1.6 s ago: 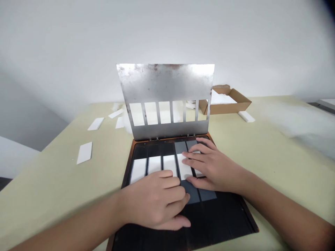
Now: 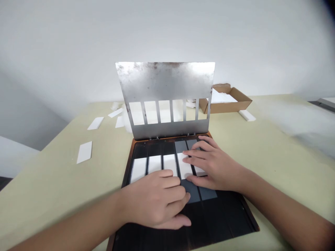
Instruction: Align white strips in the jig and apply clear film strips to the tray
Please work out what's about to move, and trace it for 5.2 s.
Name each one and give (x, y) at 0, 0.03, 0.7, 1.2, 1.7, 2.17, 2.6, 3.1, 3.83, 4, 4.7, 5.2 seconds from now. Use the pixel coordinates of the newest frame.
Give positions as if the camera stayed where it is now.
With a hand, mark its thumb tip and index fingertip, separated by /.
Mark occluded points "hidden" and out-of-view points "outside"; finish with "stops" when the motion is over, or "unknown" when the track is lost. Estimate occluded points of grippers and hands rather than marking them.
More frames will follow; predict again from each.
clear film strip: (185, 169) (185, 169) (186, 169) (185, 166) (184, 160) stops
left hand: (191, 223)/(190, 197) (191, 223)/(190, 197) (190, 218)/(189, 196) (187, 198)/(190, 181) (186, 206)/(189, 195) (187, 198)/(191, 185) (186, 190)/(191, 175) (183, 181)/(185, 169) (190, 209)/(192, 197) (192, 209)/(196, 193) (192, 208)/(198, 186) (191, 204)/(198, 182)
right hand: (188, 177)/(183, 163) (188, 177)/(183, 163) (188, 177)/(183, 163) (189, 199)/(183, 163) (188, 173)/(184, 163) (190, 168)/(181, 156) (195, 164)/(182, 156) (187, 175)/(180, 154) (183, 165)/(180, 154) (184, 160)/(180, 154) (191, 158)/(180, 158) (185, 158)/(183, 154)

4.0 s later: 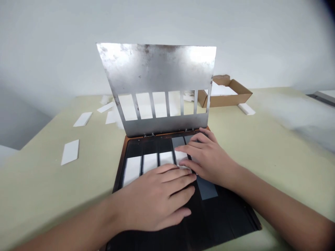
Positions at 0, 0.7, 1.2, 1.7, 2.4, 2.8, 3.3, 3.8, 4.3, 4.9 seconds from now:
clear film strip: (181, 157) (181, 157) (180, 157) (180, 162) (182, 163) stops
left hand: (191, 211)/(196, 193) (191, 210)/(197, 186) (190, 206)/(197, 182) (189, 203)/(196, 183) (187, 201)/(194, 181) (188, 207)/(196, 183) (188, 208)/(194, 183) (189, 208)/(189, 183) (188, 205)/(190, 183) (188, 203)/(190, 179)
right hand: (182, 158)/(178, 152) (190, 156)/(177, 155) (183, 156)/(180, 151) (185, 159)/(183, 161) (188, 160)/(183, 161) (188, 161)/(183, 162) (187, 161)/(183, 163) (187, 160)/(184, 163) (186, 163)/(182, 163) (186, 164)/(182, 164)

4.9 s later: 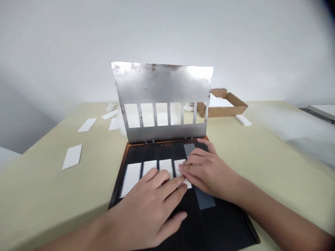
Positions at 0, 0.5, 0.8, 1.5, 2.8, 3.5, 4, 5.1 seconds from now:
left hand: (187, 212)/(189, 187) (184, 210)/(188, 188) (185, 210)/(187, 188) (186, 209)/(187, 187) (185, 202)/(185, 194) (190, 186)/(185, 192) (199, 217)/(207, 203) (199, 219)/(206, 204)
right hand: (185, 172)/(182, 172) (184, 172)/(182, 172) (186, 173)/(182, 172) (186, 173)/(182, 172) (207, 136)/(201, 147) (204, 149)/(200, 145) (202, 178)/(193, 157) (203, 182)/(195, 166)

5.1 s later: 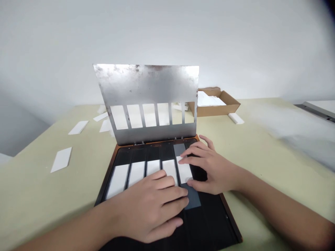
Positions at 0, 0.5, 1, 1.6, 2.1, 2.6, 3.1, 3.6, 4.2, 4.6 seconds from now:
clear film strip: (185, 174) (185, 174) (185, 174) (185, 174) (185, 174) (185, 174) (185, 174) (185, 173) (183, 165) (183, 164)
left hand: (181, 220)/(190, 206) (181, 220)/(190, 205) (181, 220)/(190, 205) (181, 221)/(191, 206) (181, 221)/(191, 206) (181, 220)/(191, 207) (180, 218)/(188, 205) (182, 223)/(192, 203) (178, 200)/(186, 174) (184, 221)/(193, 197)
right hand: (190, 183)/(182, 167) (189, 183)/(181, 167) (189, 182)/(179, 163) (190, 175)/(182, 169) (186, 177)/(184, 170) (187, 181)/(182, 170) (188, 170)/(182, 170) (187, 177)/(183, 170) (185, 185)/(182, 167) (188, 175)/(181, 164)

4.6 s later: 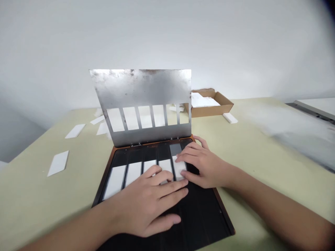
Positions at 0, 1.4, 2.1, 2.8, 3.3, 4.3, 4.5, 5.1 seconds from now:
left hand: (179, 217)/(188, 194) (177, 199)/(180, 170) (175, 191)/(181, 174) (180, 210)/(186, 186) (182, 208)/(184, 179) (180, 203)/(183, 180) (177, 197)/(182, 178) (176, 195)/(181, 178)
right hand: (183, 174)/(177, 164) (181, 176)/(175, 161) (189, 165)/(174, 159) (181, 166)/(171, 151) (181, 160)/(176, 146) (181, 162)/(178, 163) (181, 163)/(178, 165) (182, 166)/(179, 168)

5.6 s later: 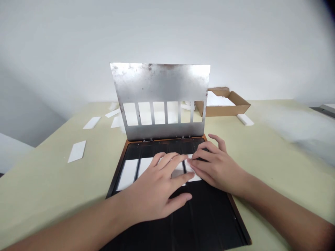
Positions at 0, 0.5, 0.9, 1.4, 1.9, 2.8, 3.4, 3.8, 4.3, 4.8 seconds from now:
white rectangular strip: (128, 174) (128, 174) (128, 174) (126, 176) outside hidden hidden hidden hidden hidden
white rectangular strip: (145, 165) (145, 165) (145, 165) (145, 165) (145, 165) outside hidden hidden hidden hidden
white rectangular strip: (162, 161) (162, 161) (162, 161) (162, 161) (162, 161) (162, 161) (163, 183) outside (174, 174) (179, 176)
white rectangular strip: (177, 170) (177, 170) (177, 170) (177, 170) (177, 170) (177, 170) (177, 170) (174, 175) (176, 192) hidden
white rectangular strip: (192, 168) (192, 168) (192, 168) (188, 168) (206, 235) outside (229, 249) (171, 173) hidden hidden
left hand: (189, 195)/(194, 176) (190, 196)/(195, 178) (189, 195)/(196, 180) (136, 197)/(136, 161) outside outside (170, 228)/(166, 184) outside (152, 188)/(181, 176) (191, 236)/(194, 180)
right hand: (195, 166)/(190, 166) (203, 158)/(202, 170) (198, 161)/(196, 172) (186, 176)/(178, 153) outside/(193, 211) outside/(190, 233) outside/(208, 224) (166, 186)/(158, 163) (202, 198)/(197, 163) (201, 203)/(193, 176)

